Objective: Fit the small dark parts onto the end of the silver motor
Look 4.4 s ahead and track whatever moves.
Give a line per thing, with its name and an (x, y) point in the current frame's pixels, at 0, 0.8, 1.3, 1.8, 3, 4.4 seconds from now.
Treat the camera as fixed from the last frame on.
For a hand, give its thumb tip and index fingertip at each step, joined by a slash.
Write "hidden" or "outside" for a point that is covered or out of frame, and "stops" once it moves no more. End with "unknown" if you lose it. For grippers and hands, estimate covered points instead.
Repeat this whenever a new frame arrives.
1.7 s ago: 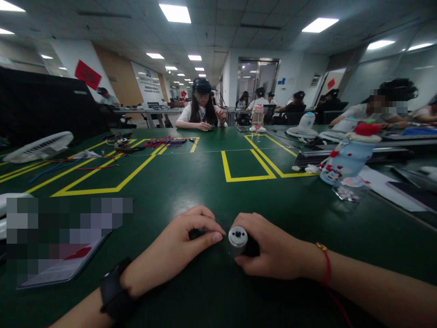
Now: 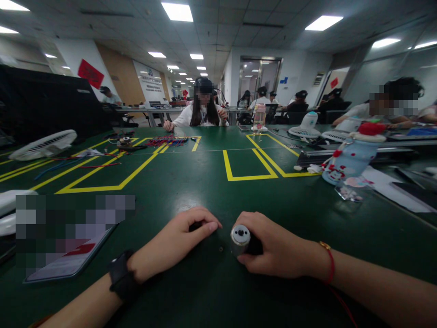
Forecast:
small dark metal ring: (221, 250) (221, 250) (221, 250) (220, 250) (240, 231) (240, 232)
left hand: (218, 223)/(221, 231) (210, 213)/(211, 219) (209, 255)/(197, 251) (221, 254)/(223, 250) (235, 232)/(244, 232) (212, 208)/(212, 213)

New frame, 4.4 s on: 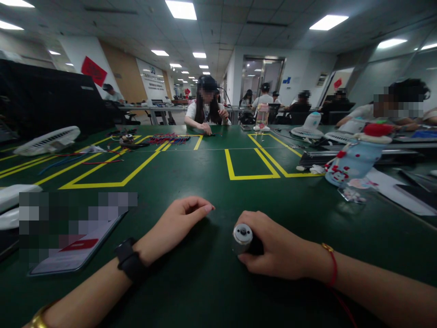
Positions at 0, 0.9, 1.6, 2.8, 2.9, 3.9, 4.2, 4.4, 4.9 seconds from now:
small dark metal ring: (242, 231) (242, 231) (243, 229) (227, 238) (227, 241) (224, 249) stops
left hand: (215, 206)/(215, 211) (210, 206)/(217, 207) (235, 227)/(248, 228) (222, 233)/(229, 241) (223, 236)/(228, 244) (209, 206)/(213, 209) (209, 207)/(211, 210) (207, 209)/(211, 212) (205, 218)/(212, 222)

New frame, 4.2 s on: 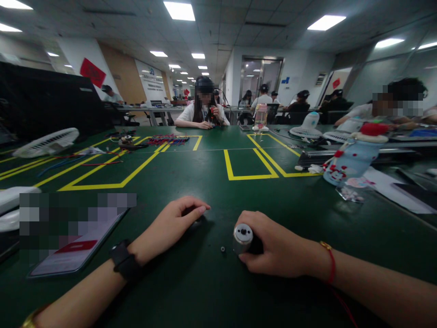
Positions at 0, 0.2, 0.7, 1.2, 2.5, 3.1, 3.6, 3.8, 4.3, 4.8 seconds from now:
small dark metal ring: (223, 249) (223, 249) (223, 249) (223, 249) (240, 227) (239, 231) stops
left hand: (207, 207)/(210, 210) (206, 210)/(210, 213) (204, 219)/(211, 223) (201, 228)/(218, 219) (233, 226)/(245, 225) (225, 232)/(246, 228) (207, 206)/(215, 204) (203, 203)/(210, 200) (196, 197)/(201, 192) (193, 200)/(202, 196)

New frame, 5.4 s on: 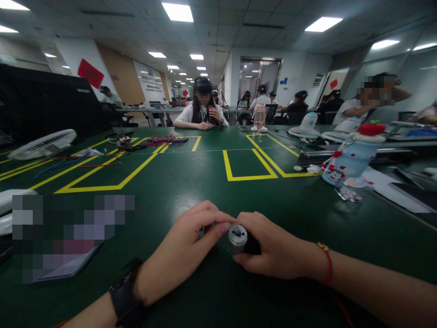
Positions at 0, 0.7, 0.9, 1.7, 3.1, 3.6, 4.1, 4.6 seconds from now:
small dark metal ring: (238, 232) (239, 229) (235, 224) (224, 248) (220, 250) (220, 250) (220, 250) (224, 230)
left hand: (224, 223)/(238, 224) (235, 226)/(242, 232) (231, 221)/(238, 223) (224, 245)/(228, 250) (193, 196)/(196, 197) (211, 230)/(217, 232) (220, 255)/(222, 247) (224, 231)/(225, 233)

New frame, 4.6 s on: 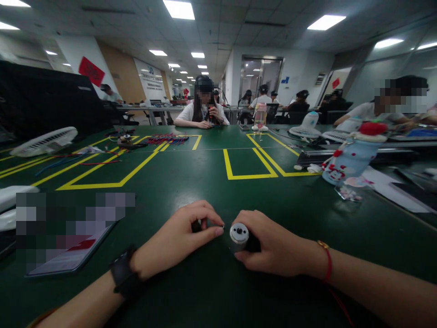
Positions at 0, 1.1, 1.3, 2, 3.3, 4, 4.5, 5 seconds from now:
small dark metal ring: (223, 228) (238, 230) (238, 230) (238, 230) (238, 230) (238, 230) (223, 216) (220, 245)
left hand: (224, 228)/(225, 230) (233, 232)/(245, 230) (228, 228)/(240, 226) (210, 203)/(214, 207) (218, 215)/(225, 212) (233, 228)/(246, 224) (221, 215)/(226, 217) (221, 245)/(226, 246)

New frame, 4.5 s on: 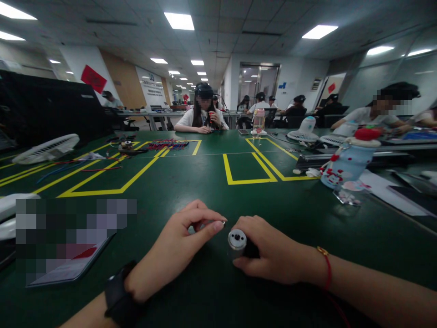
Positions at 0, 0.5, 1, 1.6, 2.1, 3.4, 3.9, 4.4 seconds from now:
small dark metal ring: (224, 222) (221, 252) (220, 253) (220, 253) (220, 253) (238, 234) stops
left hand: (222, 222)/(227, 223) (223, 252)/(227, 253) (217, 231)/(221, 238) (197, 202)/(201, 195) (202, 207)/(204, 206) (234, 234)/(247, 230) (232, 241)/(243, 222) (203, 205)/(209, 207)

